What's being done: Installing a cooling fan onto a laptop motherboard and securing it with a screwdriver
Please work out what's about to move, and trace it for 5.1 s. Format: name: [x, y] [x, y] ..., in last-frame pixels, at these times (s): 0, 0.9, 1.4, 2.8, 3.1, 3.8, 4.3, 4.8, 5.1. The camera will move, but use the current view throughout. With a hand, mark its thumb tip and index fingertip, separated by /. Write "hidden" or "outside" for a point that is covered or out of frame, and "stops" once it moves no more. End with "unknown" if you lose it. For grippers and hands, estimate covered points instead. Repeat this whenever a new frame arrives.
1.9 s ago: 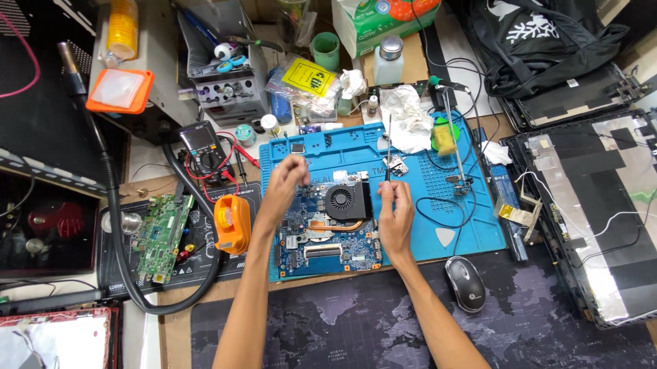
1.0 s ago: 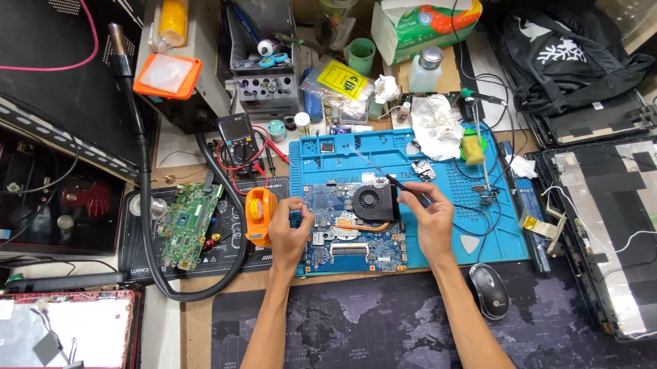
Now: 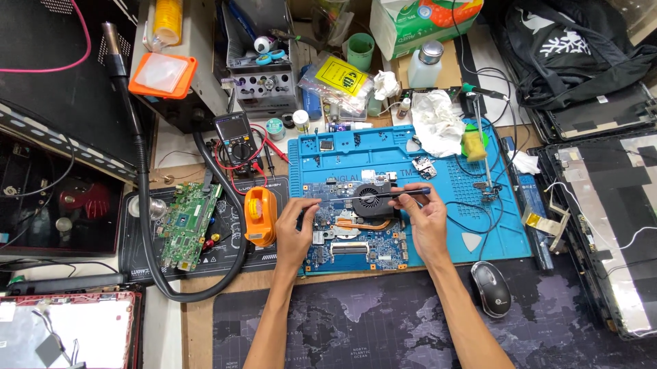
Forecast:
dark-handled precision screwdriver: [386, 195] [383, 197] [384, 197] [383, 198] [383, 198] [384, 196] [408, 182] [403, 177] [374, 180]
left hand: [316, 206]/[321, 200] [313, 205]/[321, 206] [317, 206]/[324, 208] [321, 208]/[325, 209] [321, 208]/[326, 208] [324, 211]/[319, 194] [312, 224]/[315, 223] [327, 230]/[326, 230] [331, 234]/[329, 232]
right hand: [401, 194]/[405, 187] [398, 196]/[402, 189] [400, 196]/[402, 190] [399, 195]/[401, 187] [399, 195]/[402, 187] [401, 193]/[403, 186] [425, 180]/[431, 172] [412, 174]/[455, 160] [375, 181]/[392, 161]

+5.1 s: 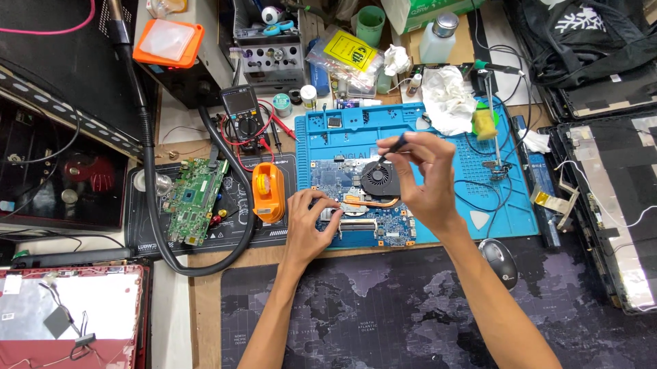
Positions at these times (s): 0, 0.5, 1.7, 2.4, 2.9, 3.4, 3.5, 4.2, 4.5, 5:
dark-handled precision screwdriver: [390, 152] [370, 156] [360, 159] [361, 158] [368, 156] [369, 158] [367, 160] stops
right hand: [390, 154]/[411, 132] [372, 160]/[377, 140] [362, 165]/[363, 146] [359, 165]/[363, 148] [369, 157]/[376, 146] [367, 160]/[374, 151] [362, 163]/[370, 153] [364, 162]/[367, 147] [367, 162]/[368, 147] [360, 168]/[372, 157]

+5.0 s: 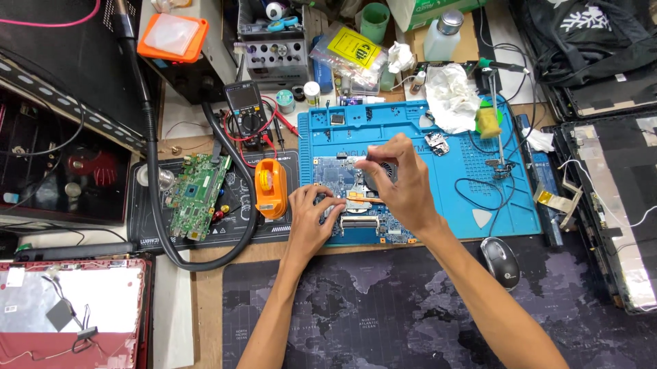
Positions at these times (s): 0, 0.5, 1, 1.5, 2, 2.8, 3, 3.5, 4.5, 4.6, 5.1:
dark-handled precision screwdriver: [369, 158] [361, 156] [362, 161] [369, 160] [376, 171] [398, 185] [394, 190] [393, 188] [388, 185] [388, 184] [383, 187]
right hand: [364, 165]/[375, 153] [364, 156]/[365, 148] [363, 165]/[365, 147] [370, 166]/[377, 146] [374, 178]/[389, 158] [397, 192]/[412, 177] [393, 195]/[406, 181] [392, 195]/[402, 181] [385, 192]/[398, 178] [382, 190]/[398, 176] [384, 194]/[391, 186]

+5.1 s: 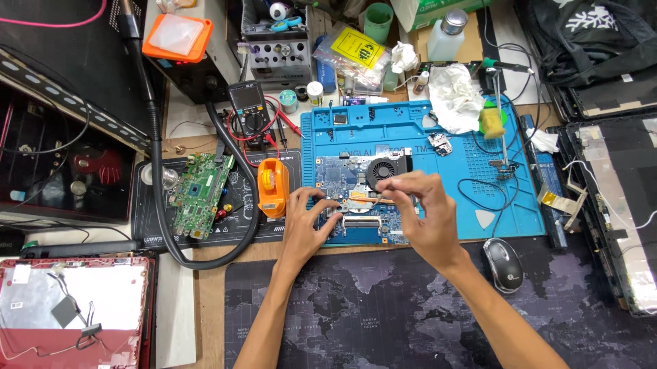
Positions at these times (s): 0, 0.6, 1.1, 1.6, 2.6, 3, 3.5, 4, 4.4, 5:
dark-handled precision screwdriver: [385, 187] [383, 182] [386, 187] [383, 187] [382, 189] [381, 197] [388, 185] [370, 193] [357, 194] [356, 187]
left hand: [340, 214]/[337, 208] [358, 242]/[338, 208] [359, 245]/[338, 208] [347, 217]/[337, 206] [346, 211]/[339, 207] stops
right hand: [386, 193]/[393, 185] [388, 190]/[386, 179] [379, 194]/[391, 189] [386, 191]/[388, 186] [384, 193]/[388, 188] [377, 198]/[388, 193] [390, 189]/[395, 179] [380, 200]/[384, 189] [364, 198]/[368, 186] [361, 192]/[361, 178]

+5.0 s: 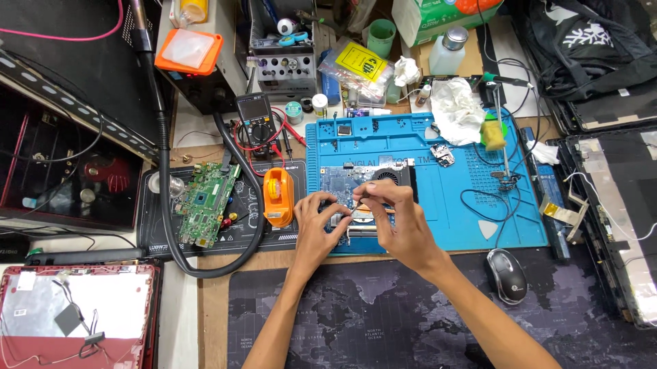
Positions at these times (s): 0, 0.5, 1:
dark-handled precision screwdriver: [362, 197] [357, 196] [348, 197]
right hand: [367, 201]/[368, 188] [357, 202]/[358, 190] [348, 203]/[347, 190]

